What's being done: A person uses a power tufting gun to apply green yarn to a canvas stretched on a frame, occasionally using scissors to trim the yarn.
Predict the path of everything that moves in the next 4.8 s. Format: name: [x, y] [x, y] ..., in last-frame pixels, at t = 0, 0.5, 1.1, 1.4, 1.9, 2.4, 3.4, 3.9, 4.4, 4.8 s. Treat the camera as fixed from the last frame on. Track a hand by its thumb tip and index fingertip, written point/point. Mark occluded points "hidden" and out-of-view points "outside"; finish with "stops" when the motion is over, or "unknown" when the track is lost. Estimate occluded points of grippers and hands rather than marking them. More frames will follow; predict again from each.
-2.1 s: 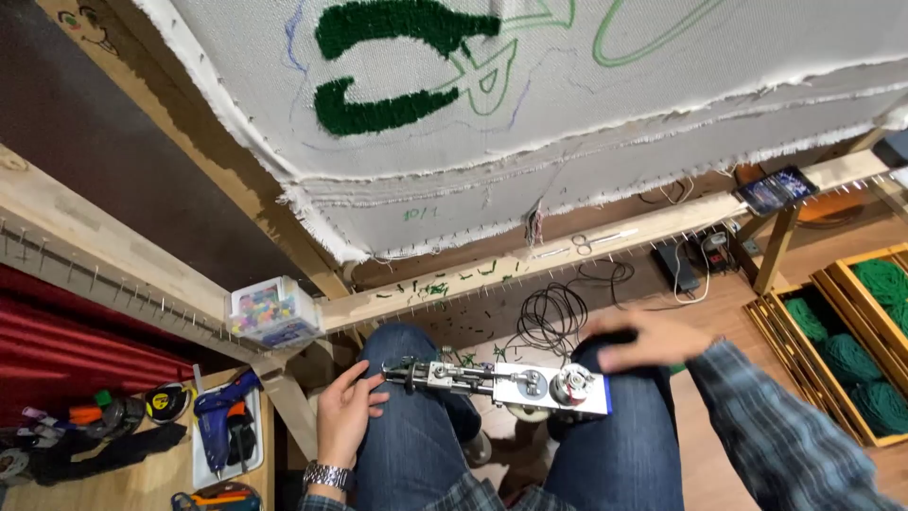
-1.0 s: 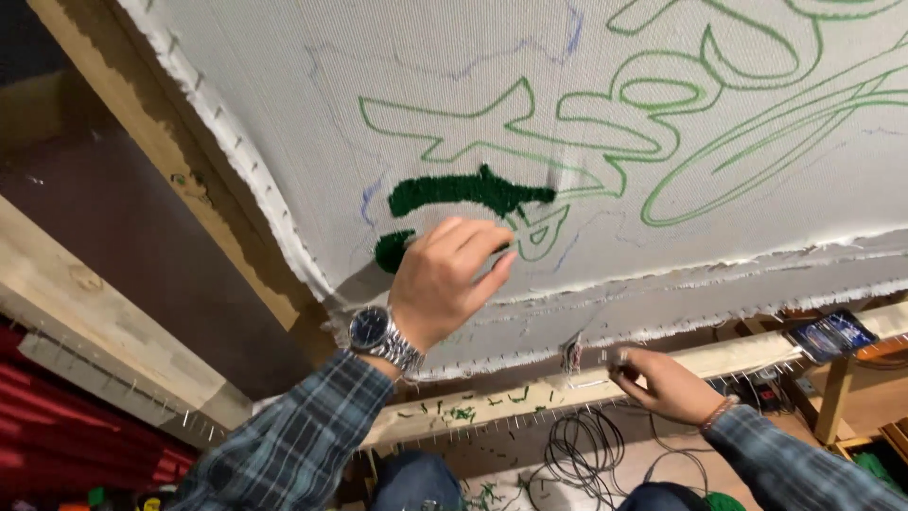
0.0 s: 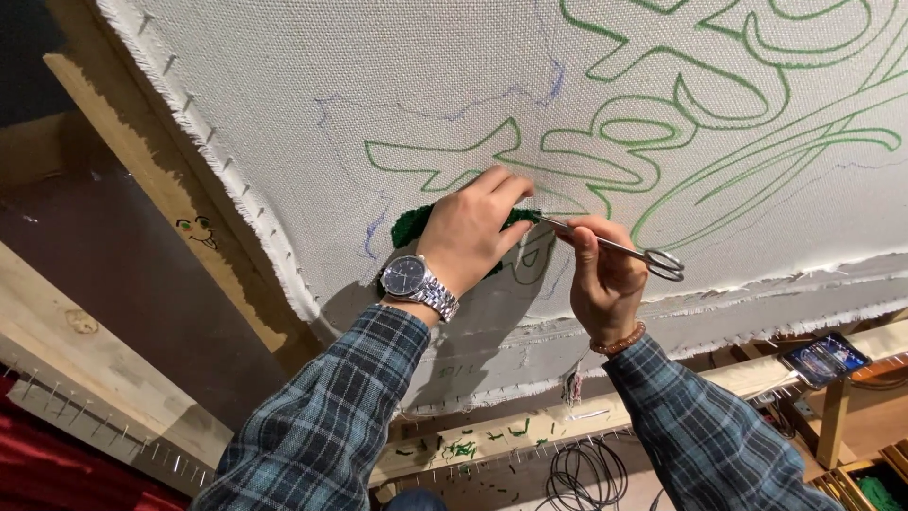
small steel scissors: [617, 247] [608, 241] [607, 246] [603, 244] [608, 245] [593, 245] [603, 243] [600, 243] [604, 242] [592, 246]
right hand: [582, 226]/[573, 220] [570, 224]/[563, 218] [558, 224]/[554, 217] [557, 221]/[551, 216] [557, 223]/[549, 219] [542, 218]/[539, 213] [550, 219]/[545, 212] [550, 219]/[547, 213] [556, 221]/[548, 216] [542, 219]/[540, 212]

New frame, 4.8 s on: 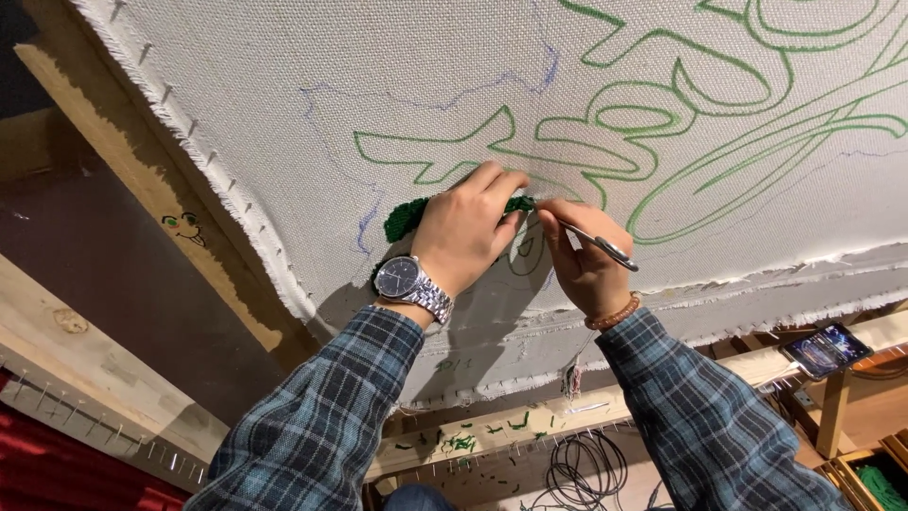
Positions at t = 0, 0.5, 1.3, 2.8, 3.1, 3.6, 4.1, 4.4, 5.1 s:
small steel scissors: [592, 240] [595, 244] [581, 241] [601, 250] [595, 245] [599, 242] [610, 240] [617, 242] [652, 236]
left hand: [514, 215]/[528, 179] [511, 219]/[525, 180] [506, 215]/[523, 179] [508, 203]/[524, 177] [510, 204]/[522, 179] [519, 201]/[523, 181] [524, 195]/[525, 180] [520, 193]/[523, 181] [516, 231]/[530, 182]
right hand: [541, 213]/[538, 205] [546, 221]/[539, 211] [528, 215]/[527, 209] [556, 222]/[545, 214] [549, 218]/[542, 208] [549, 215]/[543, 207] [564, 217]/[556, 211] [572, 216]/[559, 210] [601, 215]/[574, 212]

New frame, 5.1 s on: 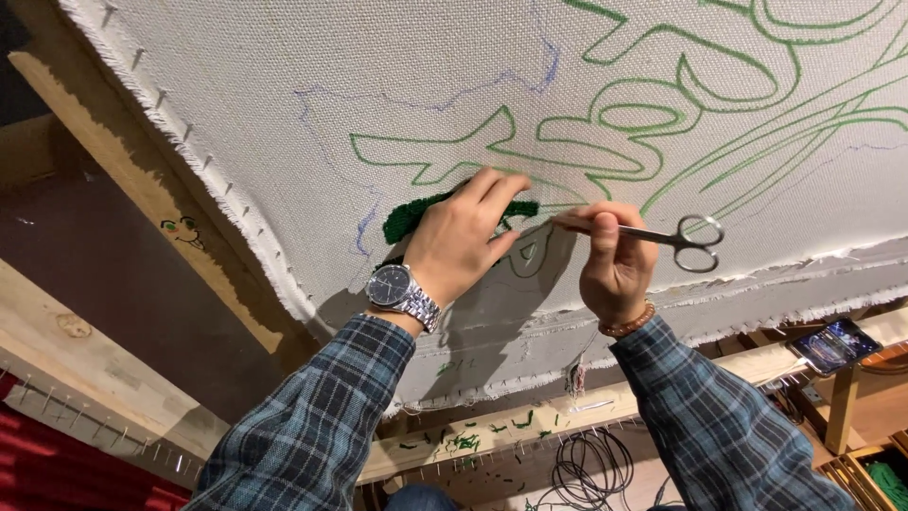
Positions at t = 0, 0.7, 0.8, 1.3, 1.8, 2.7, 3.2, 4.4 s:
small steel scissors: [653, 236] [652, 185] [652, 183] [655, 186] [668, 201] [487, 263] [472, 260] [479, 247]
left hand: [514, 232]/[529, 181] [461, 239]/[429, 162] [457, 240]/[422, 163] [443, 275]/[398, 201] [437, 288]/[415, 219] [406, 223]/[389, 194] [398, 216]/[388, 189] [399, 212]/[387, 190]
right hand: [601, 215]/[574, 212] [620, 182]/[592, 208] [620, 183]/[592, 209] [623, 184]/[594, 209] [632, 193]/[599, 223] [433, 234]/[422, 219] [413, 224]/[406, 215] [423, 219]/[414, 210]

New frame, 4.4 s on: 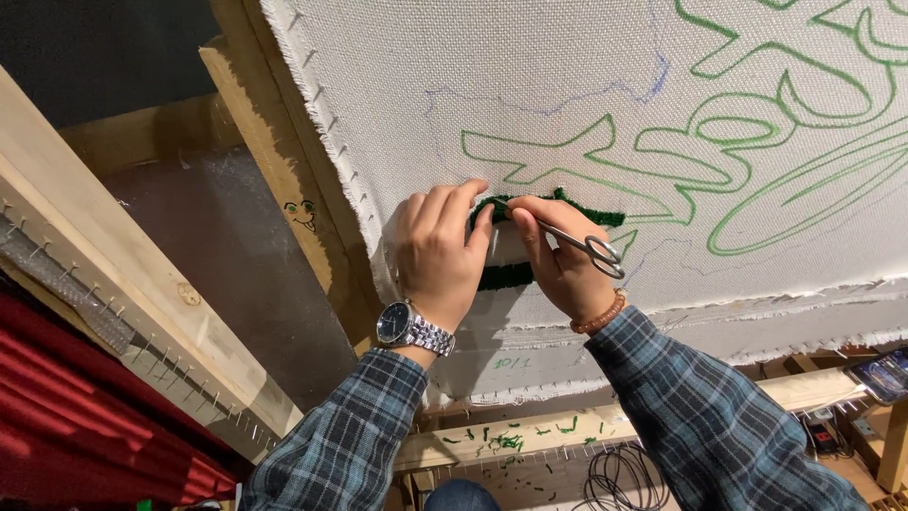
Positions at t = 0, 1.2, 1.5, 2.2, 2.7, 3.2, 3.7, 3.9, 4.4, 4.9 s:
small steel scissors: [573, 241] [573, 235] [560, 234] [587, 237] [593, 263] [634, 277] [637, 345] [641, 391] [634, 421] [642, 432]
left hand: [493, 206]/[486, 185] [490, 204]/[483, 181] [488, 207]/[483, 180] [492, 214]/[481, 183] [501, 234]/[482, 189] [485, 241]/[478, 221] [497, 280]/[474, 241] [486, 339]/[467, 315] [505, 493]/[504, 468] outside
right hand: [521, 213]/[510, 205] [520, 206]/[507, 201] [508, 208]/[502, 202] [529, 207]/[511, 203] [541, 232]/[523, 224] [580, 246]/[550, 241] [608, 325]/[592, 324] [633, 391]/[633, 386] [655, 435]/[652, 422] [676, 450]/[670, 424]

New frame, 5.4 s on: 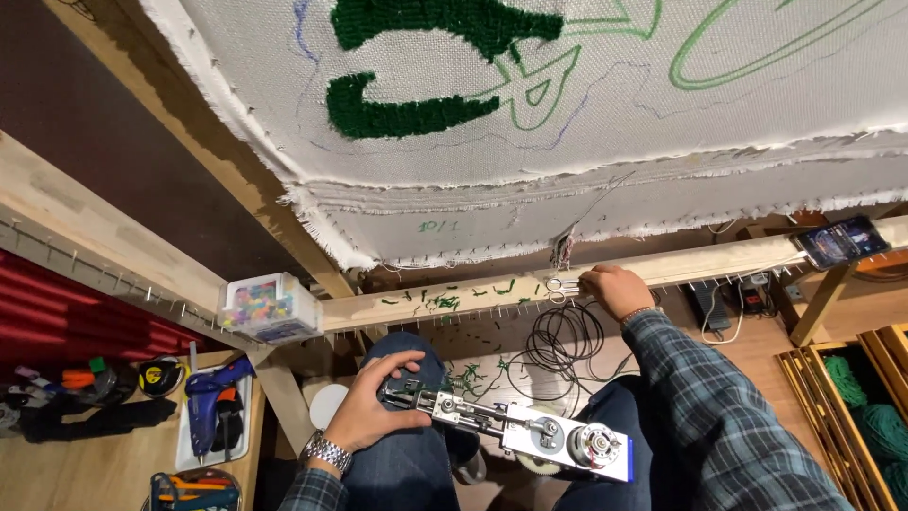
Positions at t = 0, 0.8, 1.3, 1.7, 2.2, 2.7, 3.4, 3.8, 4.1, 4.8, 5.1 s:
small steel scissors: [573, 285] [573, 288] [625, 272] [644, 256] [651, 268] stops
left hand: [429, 419]/[423, 356] [391, 367]/[418, 348] [389, 364]/[417, 349] [389, 358]/[417, 346] [385, 360]/[414, 347] [384, 360]/[414, 348] [405, 328]/[419, 317] [457, 310]/[449, 293] [446, 317]/[441, 302] [427, 329]/[423, 312] [423, 330]/[419, 314]
right hand: [580, 284]/[584, 285] [581, 301]/[576, 287] [645, 289]/[635, 269] [640, 275]/[638, 263] [599, 300]/[586, 273] [595, 291]/[596, 284] [543, 295]/[536, 292] [518, 311]/[521, 295] [506, 302]/[504, 296] [506, 313]/[504, 306] [534, 296]/[535, 295]

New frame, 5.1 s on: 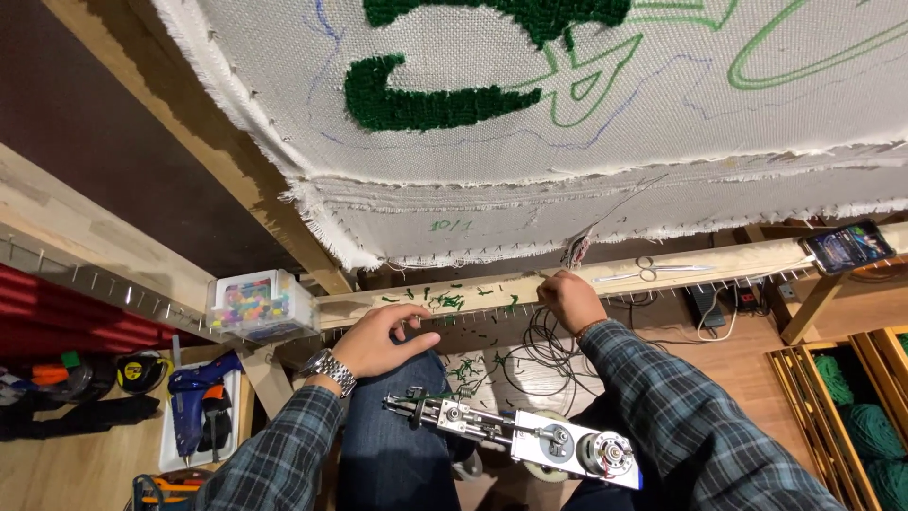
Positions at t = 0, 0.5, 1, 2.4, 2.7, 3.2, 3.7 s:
power tufting gun: [522, 436] [522, 436] [522, 436] [531, 438] [542, 437] [561, 438] [674, 346]
left hand: [435, 337]/[427, 318] [437, 336]/[428, 318] [433, 341]/[426, 324] [431, 446]/[440, 404] [429, 454]/[442, 401] [458, 459]/[470, 407] [512, 333]/[536, 281]
right hand: [541, 295]/[542, 293] [520, 306]/[515, 303] [511, 313]/[510, 307] [633, 451]/[590, 424] outside/[634, 437] outside/[654, 460] [854, 502]/[859, 397]

